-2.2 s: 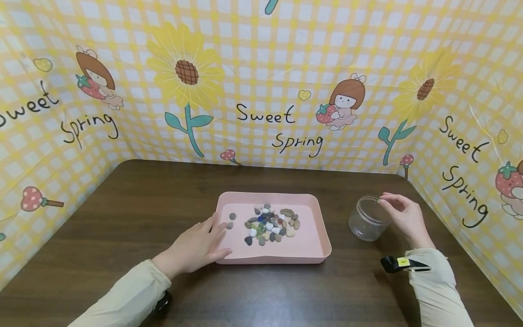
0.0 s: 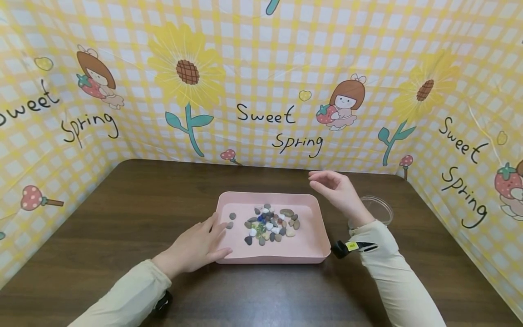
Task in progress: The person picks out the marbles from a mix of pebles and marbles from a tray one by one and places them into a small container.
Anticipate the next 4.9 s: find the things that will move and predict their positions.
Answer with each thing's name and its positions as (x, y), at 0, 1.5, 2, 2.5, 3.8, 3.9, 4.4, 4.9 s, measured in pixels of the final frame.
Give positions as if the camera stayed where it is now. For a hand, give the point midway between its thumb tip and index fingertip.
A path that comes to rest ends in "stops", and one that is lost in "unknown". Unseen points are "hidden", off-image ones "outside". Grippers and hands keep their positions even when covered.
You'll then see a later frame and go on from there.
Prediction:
dark red glass marble: (280, 221) (280, 221) (280, 221) (279, 219) (278, 210) (279, 209) (282, 204) (286, 203)
right hand: (301, 181) (269, 210) (271, 218) (271, 220) (270, 209) (270, 207) (274, 203) (278, 201)

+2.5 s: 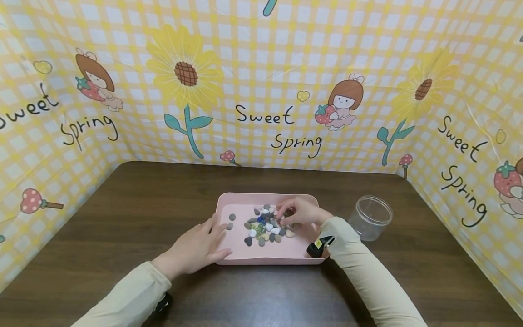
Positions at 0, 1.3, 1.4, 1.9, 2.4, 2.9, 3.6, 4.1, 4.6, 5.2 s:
dark red glass marble: (279, 220) (278, 211) (278, 209) (281, 205) (285, 203) (290, 202) (299, 201) (305, 200) (317, 198) (337, 197)
right hand: (271, 220) (269, 209) (270, 208) (273, 204) (277, 201) (282, 200) (290, 199) (296, 199) (307, 197) (328, 195)

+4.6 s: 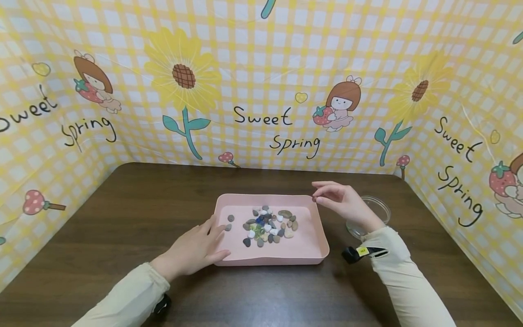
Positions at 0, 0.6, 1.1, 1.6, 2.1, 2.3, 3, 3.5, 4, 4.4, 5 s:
dark red glass marble: (315, 199) (334, 197) (349, 195) (363, 195) (373, 197) (375, 198) (377, 202) hidden hidden hidden hidden
right hand: (305, 198) (326, 196) (340, 194) (353, 193) (363, 195) (364, 197) (365, 202) (367, 202) (366, 197) (350, 185) (305, 183)

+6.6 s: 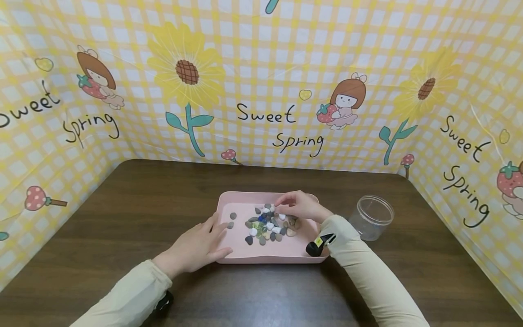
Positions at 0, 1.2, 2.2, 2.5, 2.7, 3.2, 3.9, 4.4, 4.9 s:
dark glass marble: (276, 219) (277, 217) (277, 205) (280, 202) (281, 201) (285, 200) (299, 196) (319, 193) (336, 193)
right hand: (267, 208) (268, 216) (269, 205) (271, 202) (273, 201) (277, 200) (291, 196) (310, 193) (327, 192)

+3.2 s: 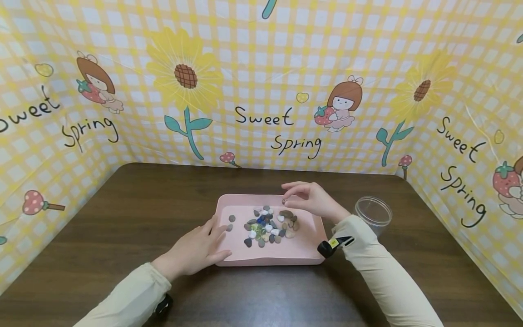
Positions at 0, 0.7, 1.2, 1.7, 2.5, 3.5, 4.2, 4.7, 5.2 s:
dark glass marble: (284, 202) (298, 198) (317, 195) (335, 194) (359, 192) (374, 195) (374, 198) hidden hidden
right hand: (275, 202) (289, 197) (308, 194) (325, 193) (349, 191) (364, 194) (363, 197) (363, 199) (364, 191)

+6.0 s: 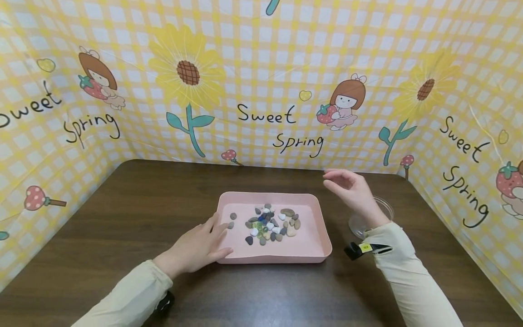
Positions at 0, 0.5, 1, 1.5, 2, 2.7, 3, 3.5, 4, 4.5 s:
pale yellowish glass marble: hidden hidden hidden (260, 233) (260, 233) (260, 233) (259, 232) (261, 227) (267, 221) (272, 213)
right hand: (314, 180) (281, 192) (261, 202) (254, 219) (253, 231) (252, 233) (251, 233) (254, 227) (261, 219) (265, 214)

